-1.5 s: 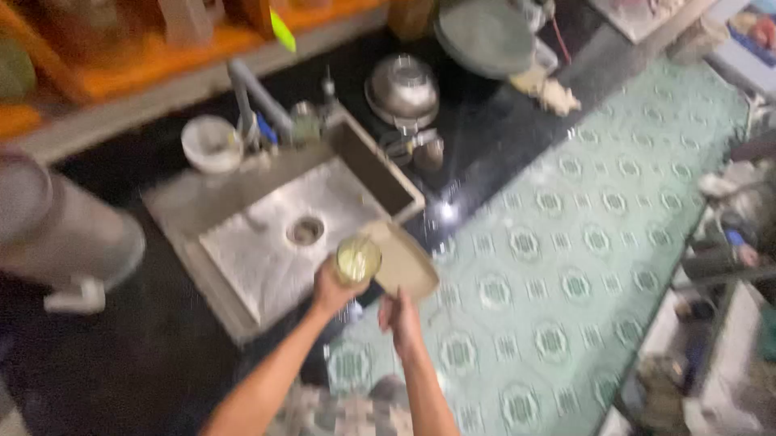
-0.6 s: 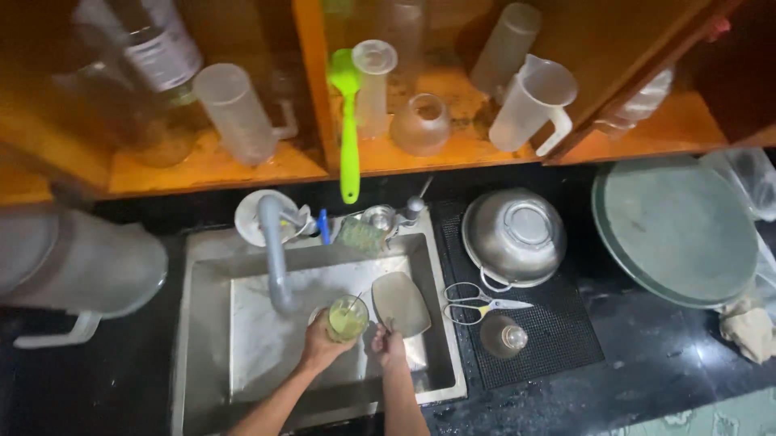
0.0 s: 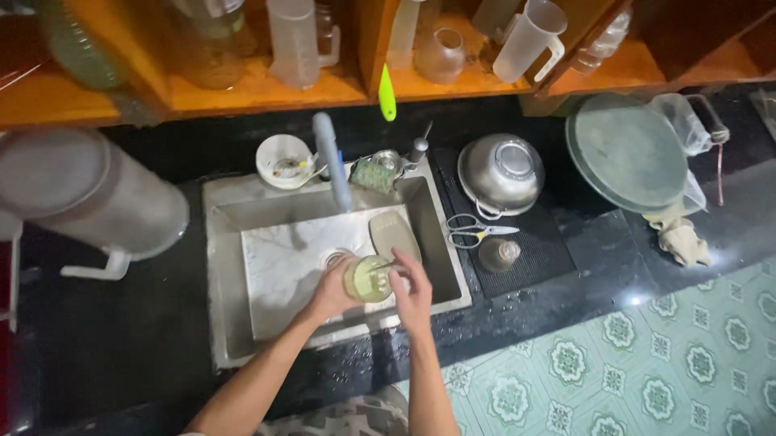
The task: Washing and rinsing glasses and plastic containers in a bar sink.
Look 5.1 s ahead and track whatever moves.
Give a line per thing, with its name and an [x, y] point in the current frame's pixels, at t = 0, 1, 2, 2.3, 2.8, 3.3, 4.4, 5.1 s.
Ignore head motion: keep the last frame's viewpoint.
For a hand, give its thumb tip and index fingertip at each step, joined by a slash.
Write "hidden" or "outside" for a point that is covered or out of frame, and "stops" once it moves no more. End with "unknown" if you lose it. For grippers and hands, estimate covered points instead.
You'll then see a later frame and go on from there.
tall footed glass: [365, 277] [287, 300] [348, 286] [335, 303] [337, 284] [338, 283] [333, 277] [320, 281]
long metal spoon: [386, 266] [280, 321] [356, 290] [344, 319] [339, 307] [329, 316] [337, 282] [321, 293]
left hand: [368, 297]/[363, 261] [292, 313]/[273, 278] [308, 275]/[351, 284] [326, 272]/[347, 278] [316, 263]/[335, 263] [319, 260]/[337, 262] [312, 256]/[326, 256] [301, 258]/[319, 259]
right hand: [392, 273]/[396, 252] [287, 330]/[279, 318] [324, 309]/[360, 272] [312, 334]/[345, 292] [339, 320]/[350, 315] [332, 324]/[334, 317] [351, 290]/[349, 284] [332, 306]/[320, 296]

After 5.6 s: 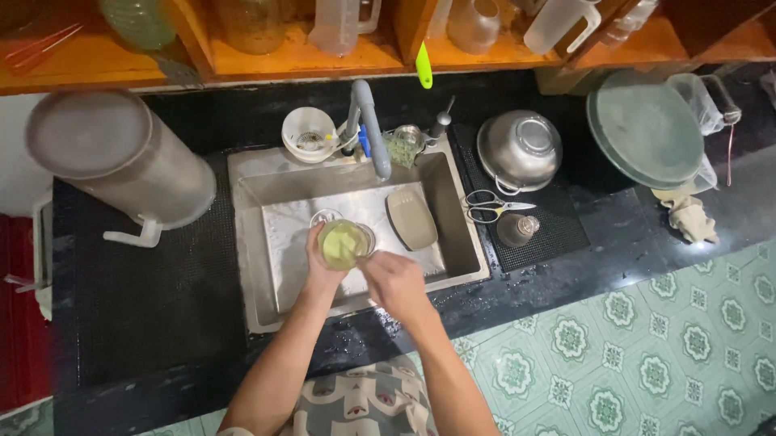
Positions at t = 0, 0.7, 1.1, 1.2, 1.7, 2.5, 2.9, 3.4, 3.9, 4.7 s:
tall footed glass: [339, 242] [313, 248] [308, 243] [306, 238] [316, 236] [331, 239] [335, 232] [354, 226] [361, 236] [377, 270]
long metal spoon: [355, 252] [334, 248] [355, 248] [367, 246] [421, 262] [406, 240] [407, 243] [407, 247] stops
left hand: [318, 224]/[338, 223] [296, 223]/[327, 228] [289, 222]/[308, 221] [287, 219]/[305, 214] [297, 227]/[306, 218] [318, 229]/[316, 224] [327, 223]/[311, 218] [368, 218]/[342, 209] [380, 232]/[354, 222] [357, 262]/[369, 265]
right hand: [365, 271]/[361, 264] [347, 275]/[338, 260] [370, 256]/[370, 249] [386, 254]/[384, 248] [438, 244]/[428, 246] [429, 234]/[424, 243] [429, 237]/[425, 246] [430, 241]/[425, 248] [427, 252]/[422, 254] [419, 267]/[408, 273]

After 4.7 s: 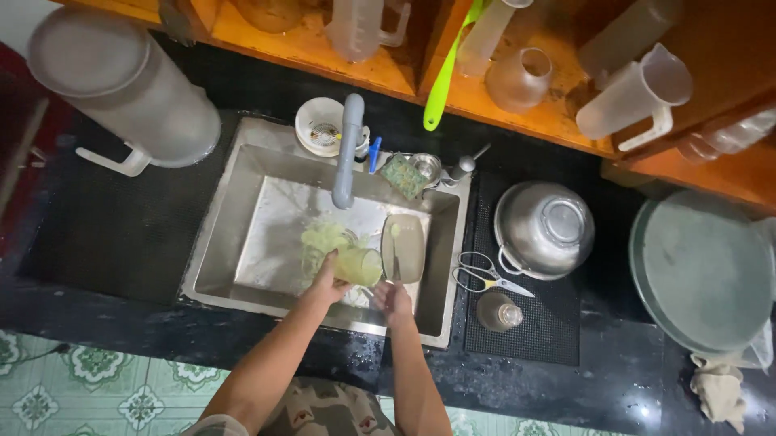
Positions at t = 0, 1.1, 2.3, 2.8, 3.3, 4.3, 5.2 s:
tall footed glass: [353, 264] [343, 223] [345, 210] [339, 214] [342, 217] [328, 226] [371, 223]
left hand: [335, 248]/[348, 255] [328, 210]/[345, 210] [320, 200]/[346, 195] [317, 221]/[321, 246] [359, 233]/[323, 195] [349, 238]/[307, 200] [385, 233]/[362, 203]
right hand: [397, 280]/[384, 280] [378, 168]/[380, 177] [332, 231]/[340, 207] [329, 232]/[336, 209] [330, 234]/[339, 217] [316, 260]/[325, 229] [349, 247]/[374, 231]

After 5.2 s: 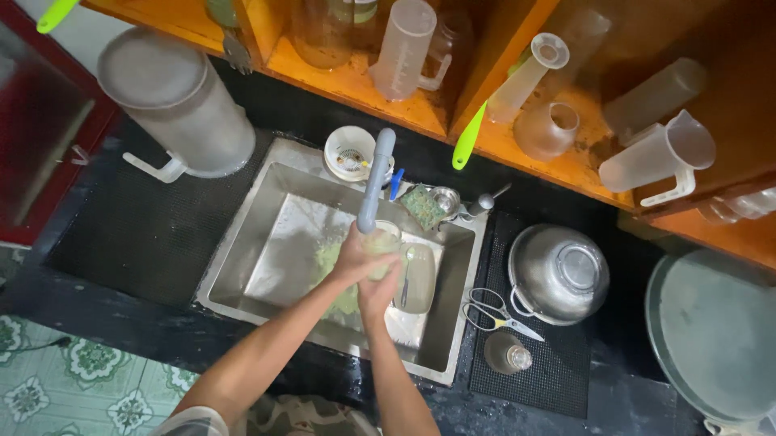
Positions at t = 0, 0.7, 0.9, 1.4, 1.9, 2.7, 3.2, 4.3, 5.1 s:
tall footed glass: [381, 246] [372, 249] [365, 268] [363, 271] [367, 246] [355, 248] [357, 243] [349, 237] [294, 274]
green and yellow sponge: [423, 207] [423, 207] [423, 207] [423, 207] [423, 207] [378, 234] [374, 231] [332, 208] [374, 265]
left hand: [393, 255]/[374, 226] [384, 257]/[364, 217] [366, 261]/[363, 266] [375, 281]/[356, 267] [379, 262]/[356, 225] [367, 266]/[348, 229] [367, 262]/[356, 230] [351, 254]/[335, 219] [307, 280]/[317, 251]
right hand: [358, 267]/[383, 253] [356, 267]/[375, 259] [353, 276]/[350, 275] [350, 290]/[357, 279] [365, 277]/[369, 263] [381, 247]/[390, 246] [379, 244]/[387, 229] [405, 188]/[409, 202] [385, 259]/[387, 255]

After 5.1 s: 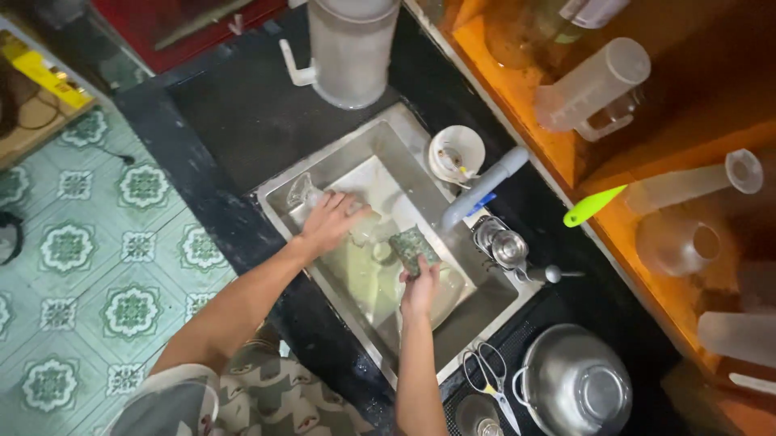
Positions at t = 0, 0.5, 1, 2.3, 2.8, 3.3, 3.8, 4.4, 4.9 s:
tall footed glass: [339, 212] [338, 209] [348, 222] [355, 228] [371, 221] [360, 226] [352, 224] [347, 228] [362, 235]
green and yellow sponge: [413, 249] [399, 250] [370, 239] [376, 249] [387, 244] [369, 254] [360, 255] [356, 254] [367, 272]
left hand: [346, 225]/[370, 207] [338, 225]/[371, 207] [352, 245]/[363, 205] [355, 250]/[384, 229] [364, 245]/[351, 223] [367, 216]/[368, 216] [359, 225]/[357, 215] [356, 218]/[359, 223] [375, 241]/[371, 225]
right hand: [421, 256]/[425, 254] [408, 258]/[408, 251] [372, 244]/[387, 229] [355, 253]/[361, 248] [390, 248]/[393, 237] [344, 276]/[356, 264] [376, 258]/[367, 242] [345, 277]/[354, 264] [374, 265]/[376, 247]

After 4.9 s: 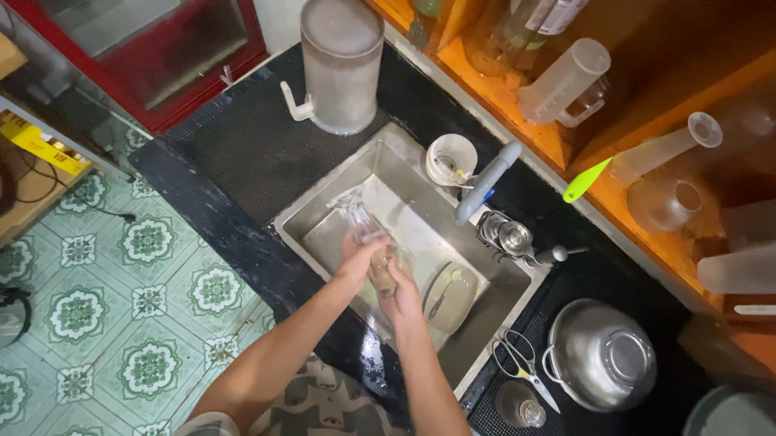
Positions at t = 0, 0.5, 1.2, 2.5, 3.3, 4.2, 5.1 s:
tall footed glass: [373, 237] [358, 233] [381, 240] [357, 234] [371, 226] [393, 254] [425, 243]
green and yellow sponge: [384, 270] [398, 272] [388, 266] [376, 263] [370, 248] [388, 262] [417, 249]
left hand: [387, 240]/[379, 227] [354, 221]/[368, 219] [379, 224]/[382, 226] [347, 214]/[358, 217] [369, 212]/[376, 215] [358, 258]/[362, 261] [405, 242]/[420, 242]
right hand: [391, 261]/[389, 246] [413, 259]/[402, 254] [375, 266]/[381, 254] [372, 271]/[388, 253] [389, 255]/[386, 243] [399, 262]/[390, 253] [414, 256]/[405, 245]

